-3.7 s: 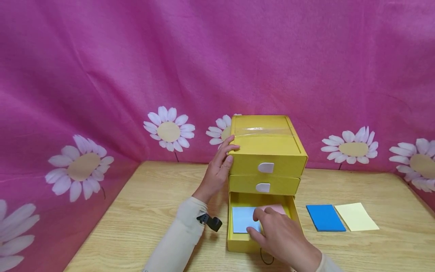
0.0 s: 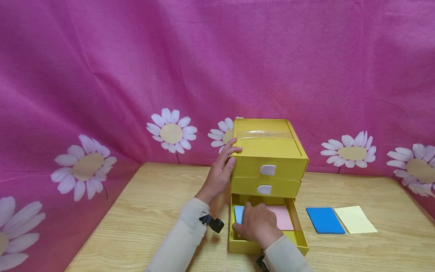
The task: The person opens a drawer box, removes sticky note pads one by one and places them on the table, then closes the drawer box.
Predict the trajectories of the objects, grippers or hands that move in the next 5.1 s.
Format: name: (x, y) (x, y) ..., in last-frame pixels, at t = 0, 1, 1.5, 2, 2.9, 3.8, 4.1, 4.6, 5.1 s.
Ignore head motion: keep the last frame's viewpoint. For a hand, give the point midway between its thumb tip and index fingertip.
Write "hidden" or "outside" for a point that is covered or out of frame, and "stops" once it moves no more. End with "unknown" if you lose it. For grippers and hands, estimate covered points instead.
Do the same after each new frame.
light blue sticky note pad: (246, 218) (248, 215) (248, 216) (256, 217) (274, 219) (292, 220) (300, 221) (312, 223) (321, 226)
right hand: (244, 216) (245, 209) (248, 212) (255, 213) (272, 213) (289, 213) (297, 213) (308, 216) (316, 219)

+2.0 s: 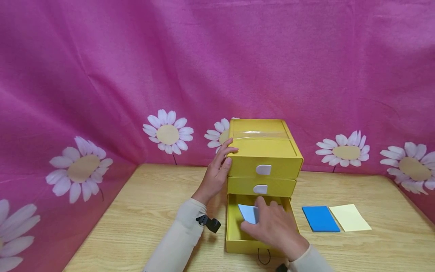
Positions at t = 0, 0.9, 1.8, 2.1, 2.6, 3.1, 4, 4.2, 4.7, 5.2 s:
light blue sticky note pad: (253, 217) (270, 219) (288, 219) (296, 220) (307, 221) (316, 225) (328, 236) (329, 237) (332, 240) (332, 244)
right hand: (251, 212) (269, 213) (285, 212) (293, 212) (304, 214) (311, 217) (323, 228) (324, 231) (326, 235) (325, 241)

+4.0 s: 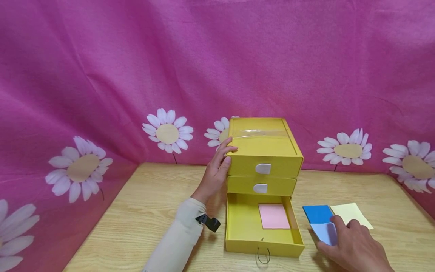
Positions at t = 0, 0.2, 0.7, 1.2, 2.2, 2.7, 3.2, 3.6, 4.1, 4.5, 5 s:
light blue sticky note pad: (328, 236) (330, 237) (332, 240) (332, 243) (333, 245) (333, 247) stops
right hand: (323, 228) (324, 231) (326, 235) (325, 240) (324, 247) (325, 247) stops

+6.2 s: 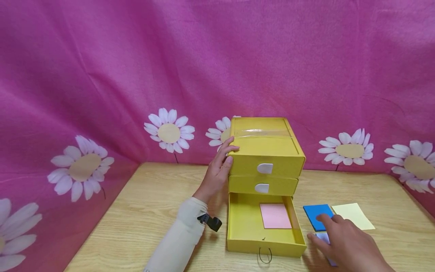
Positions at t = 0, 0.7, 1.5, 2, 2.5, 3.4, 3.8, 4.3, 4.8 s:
right hand: (311, 223) (294, 218) (280, 215) (274, 216) (273, 218) (267, 220) stops

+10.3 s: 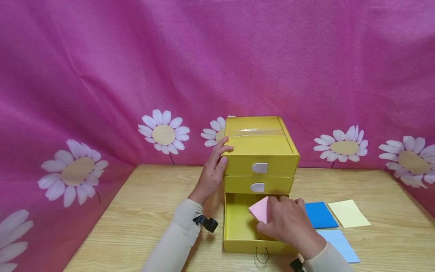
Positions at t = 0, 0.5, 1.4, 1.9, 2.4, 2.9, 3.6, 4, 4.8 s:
pink sticky note pad: (267, 211) (272, 209) (285, 206) (293, 202) (301, 200) (318, 206) (338, 217) (346, 222) (358, 230)
right hand: (267, 214) (272, 214) (285, 211) (294, 207) (301, 206) (318, 211) (334, 220) (340, 228) (349, 238)

